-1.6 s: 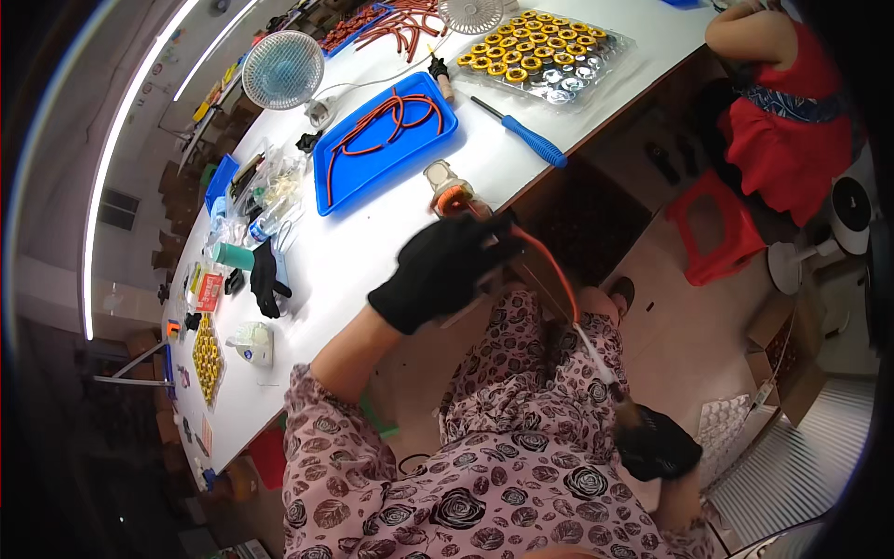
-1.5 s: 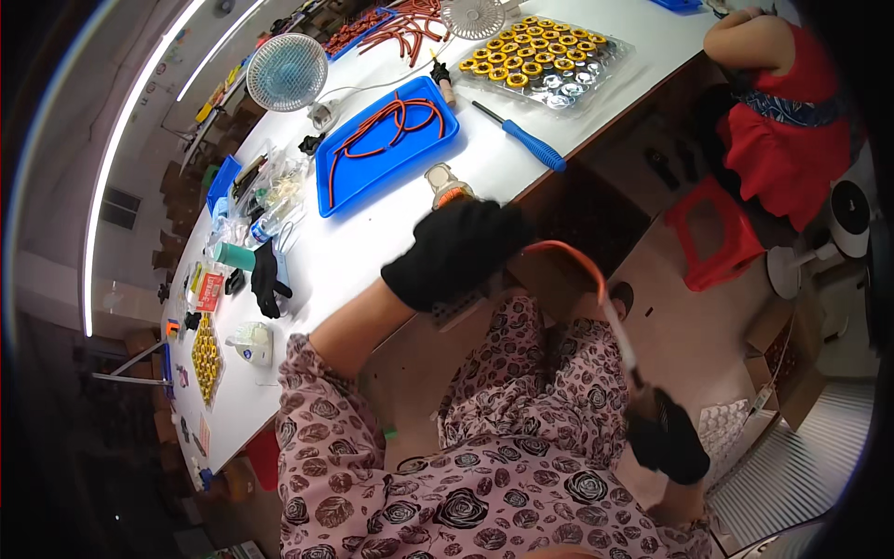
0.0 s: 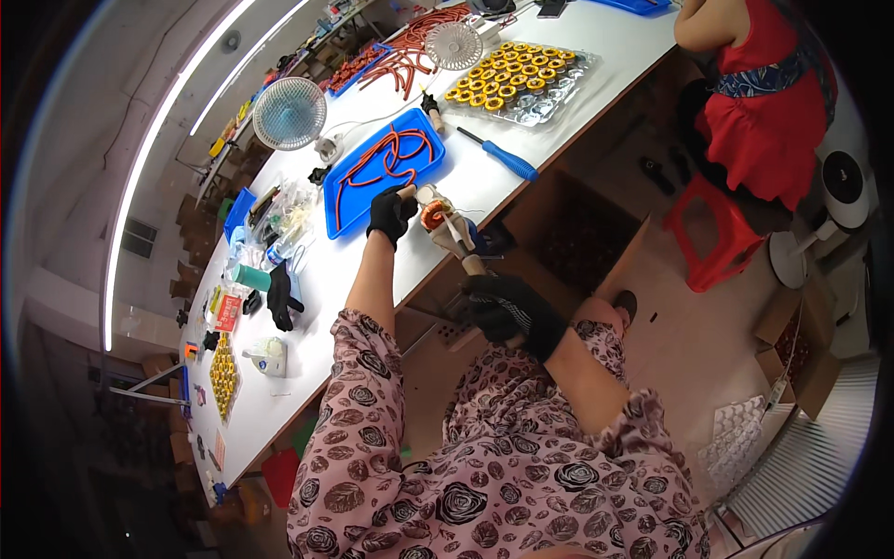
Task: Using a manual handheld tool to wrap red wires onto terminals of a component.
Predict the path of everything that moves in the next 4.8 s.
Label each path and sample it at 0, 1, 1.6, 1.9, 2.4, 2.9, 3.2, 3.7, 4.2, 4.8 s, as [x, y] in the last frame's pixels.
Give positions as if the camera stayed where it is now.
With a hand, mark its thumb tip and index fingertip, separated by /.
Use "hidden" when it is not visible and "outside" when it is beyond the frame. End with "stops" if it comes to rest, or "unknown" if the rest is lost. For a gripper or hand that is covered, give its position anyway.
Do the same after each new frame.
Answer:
hook tool with wooden handle and white shaft: [465, 253] [590, 286] [685, 304] [466, 279] [492, 284] [604, 326] [565, 261] [466, 257] [580, 376] [475, 292]
red sleeved winding wire: [395, 162] hidden [470, 71] [425, 133] [447, 136] [540, 250] [500, 93] [457, 159] [503, 291] [445, 129]
left hand: [410, 185]/[410, 189] [503, 268]/[508, 237] [455, 96]/[472, 76] [417, 131]/[418, 130] [403, 177]/[400, 163] [486, 235]/[508, 213] [447, 104]/[451, 100] [416, 179]/[418, 181] [444, 248]/[457, 221] [428, 139]/[432, 137]
right hand: [464, 278]/[482, 290] [572, 333]/[573, 319] [668, 342]/[639, 329] [467, 318]/[469, 332] [514, 328]/[517, 340] [620, 369]/[608, 363] [572, 322]/[556, 310] [463, 288]/[473, 306] [600, 408]/[588, 413] [483, 338]/[485, 344]

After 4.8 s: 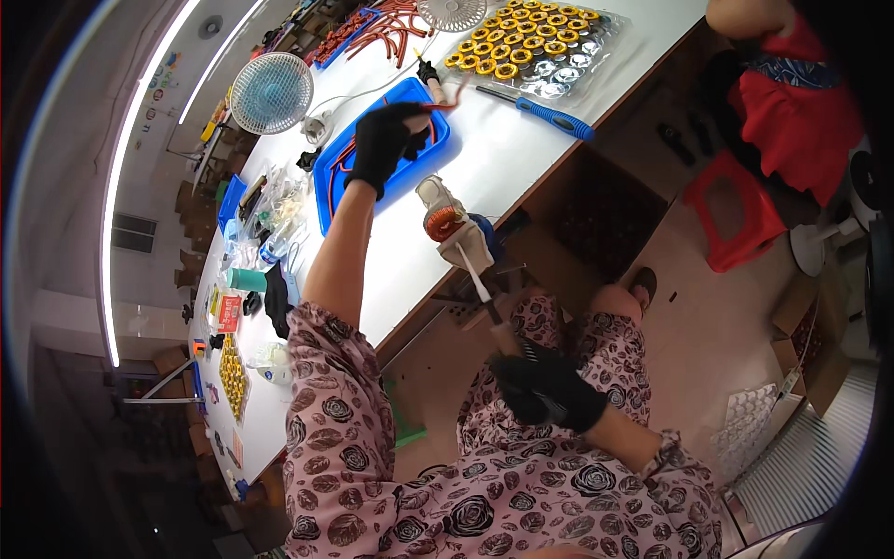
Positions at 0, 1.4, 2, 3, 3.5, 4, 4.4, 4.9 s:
hook tool with wooden handle and white shaft: [490, 309] [487, 306] [456, 254] [544, 133] [573, 129] [652, 234] [575, 299] [461, 261]
red sleeved winding wire: [446, 106] [482, 112] [467, 152] [535, 326] [545, 327] [555, 166] [553, 86] [456, 150]
left hand: [425, 120]/[430, 116] [422, 132]/[425, 127] [403, 179]/[404, 178] [495, 280]/[517, 247] [492, 299]/[518, 266] [512, 102]/[538, 72] [471, 63]/[477, 51] [402, 164]/[405, 166]
right hand: [501, 364]/[503, 368] [495, 361]/[495, 361] [460, 310]/[471, 327] [550, 172]/[571, 157] [568, 164]/[582, 146] [637, 281]/[641, 271] [572, 345]/[567, 336] [464, 307]/[471, 325]

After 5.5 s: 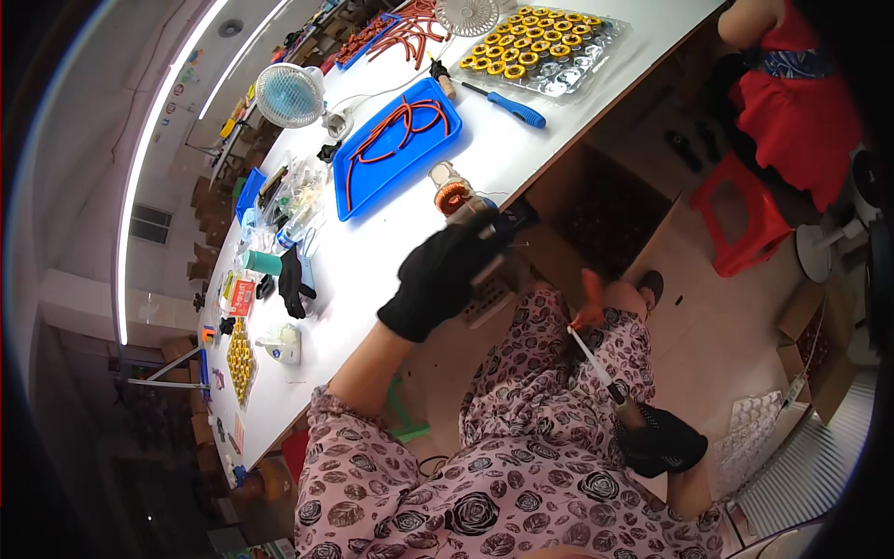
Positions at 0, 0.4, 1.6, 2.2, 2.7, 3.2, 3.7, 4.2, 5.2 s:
hook tool with wooden handle and white shaft: [615, 391] [571, 298] [614, 383] [501, 280] [507, 267] [626, 301] [468, 229] [631, 395] [616, 379]
red sleeved winding wire: [591, 302] [599, 194] [532, 278] [449, 106] [464, 144] [592, 190] [422, 138] [577, 342] [540, 272]
left hand: [482, 255]/[497, 225] [469, 153]/[513, 130] [460, 233]/[464, 201] [422, 124]/[425, 122] [420, 167]/[418, 154] [453, 145]/[473, 117] [426, 160]/[427, 163] [499, 255]/[513, 228] [466, 222]/[470, 192]
right hand: [633, 434]/[614, 420] [567, 355]/[573, 320] [634, 417]/[620, 414] [511, 328]/[510, 330] [541, 322]/[544, 331] [592, 362]/[610, 336] [479, 274]/[483, 287] [646, 405]/[639, 424] [622, 409]/[621, 419]

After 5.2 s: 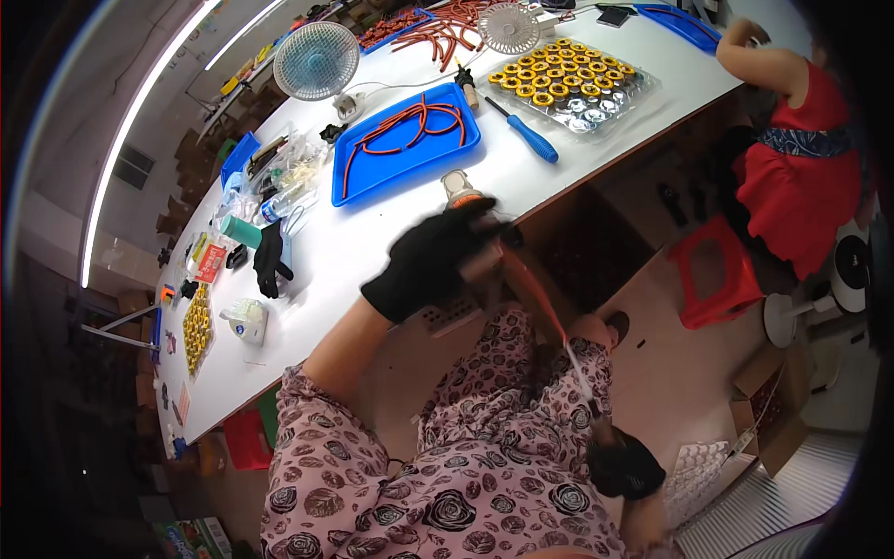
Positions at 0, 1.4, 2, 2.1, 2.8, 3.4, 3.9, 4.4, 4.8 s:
hook tool with wooden handle and white shaft: [594, 407] [623, 363] [479, 239] [497, 259] [602, 302] [497, 259] [625, 371] [483, 243] [595, 415]
red sleeved winding wire: [536, 296] [556, 309] [453, 133] [453, 135] [478, 112] [458, 141] [574, 303] [455, 119] [537, 353]
left hand: [478, 234]/[489, 207] [489, 223]/[514, 196] [452, 157]/[454, 154] [452, 154]/[453, 148] [436, 123]/[436, 111] [455, 157]/[455, 150] [466, 202]/[486, 175] [451, 154]/[453, 150] [484, 251]/[489, 216]
right hand: [596, 435]/[594, 444] [606, 393]/[598, 386] [482, 287]/[482, 301] [505, 303]/[503, 317] [551, 367]/[564, 348] [511, 313]/[509, 320] [588, 419]/[592, 404] [487, 283]/[492, 291] [595, 431]/[582, 442]

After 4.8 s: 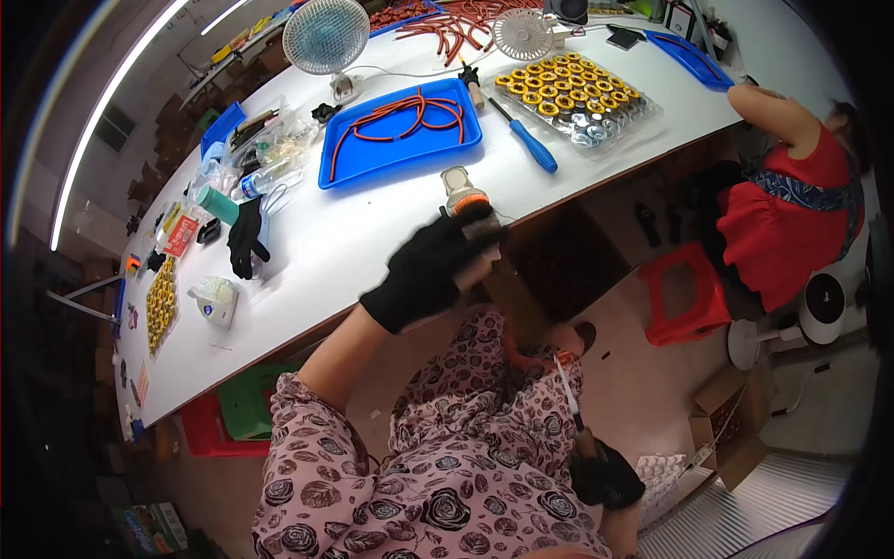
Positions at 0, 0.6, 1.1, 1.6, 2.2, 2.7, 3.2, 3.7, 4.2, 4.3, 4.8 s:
hook tool with wooden handle and white shaft: [578, 421] [507, 280] [547, 374] [596, 379] [527, 301] [500, 268] [620, 390] [491, 246] [507, 273] [500, 256] [542, 349]
red sleeved winding wire: [524, 358] [466, 123] [501, 278] [487, 121] [402, 134] [390, 129] [542, 333] [438, 180] [393, 179] [390, 172] [362, 163]
left hand: [483, 252]/[493, 217] [441, 130]/[444, 125] [453, 204]/[454, 163] [448, 127]/[457, 101] [433, 105]/[436, 97] [456, 155]/[454, 156] [477, 246]/[506, 220] [448, 134]/[453, 130] [399, 112]/[401, 101] [433, 122]/[436, 118] [424, 143]/[426, 148]
right hand: [578, 436]/[565, 446] [509, 323]/[509, 321] [555, 407]/[553, 409] [534, 387]/[548, 355] [530, 348]/[530, 346] [515, 327]/[516, 332] [597, 412]/[591, 406] [498, 295]/[498, 293] [513, 323]/[515, 325] [506, 302]/[506, 300] [545, 396]/[542, 386]

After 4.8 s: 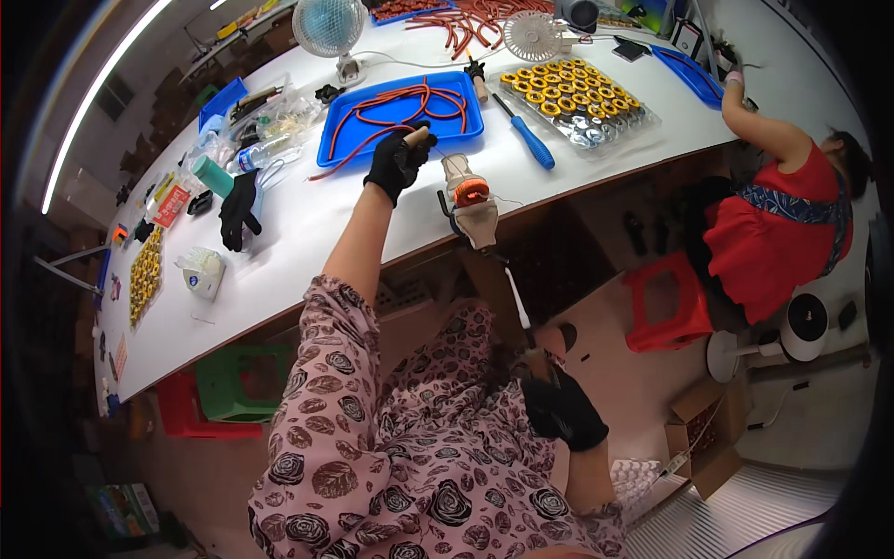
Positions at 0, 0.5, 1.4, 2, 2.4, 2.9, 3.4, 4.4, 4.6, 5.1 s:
hook tool with wooden handle and white shaft: [529, 337] [496, 256] [622, 286] [526, 290] [499, 238] [567, 390] [559, 276] [503, 235] [506, 271] [569, 425]
red sleeved winding wire: [363, 144] [397, 137] [446, 201] [412, 147] [418, 166] [530, 261] [342, 167] [418, 141] [402, 154] [537, 281]
left hand: [426, 130]/[428, 134] [440, 147]/[442, 144] [424, 171]/[429, 147] [413, 98]/[419, 89] [454, 128]/[460, 130] [480, 254]/[500, 228] [421, 121]/[420, 113] [460, 142]/[465, 138] [453, 168]/[453, 154] [492, 272]/[495, 243]
right hand: [531, 384]/[528, 375] [503, 308]/[501, 308] [589, 319]/[579, 315] [520, 333]/[520, 330] [503, 284]/[505, 284] [567, 433]/[560, 433] [552, 324]/[554, 320] [508, 280]/[504, 273] [511, 326]/[510, 321] [564, 447]/[556, 451]

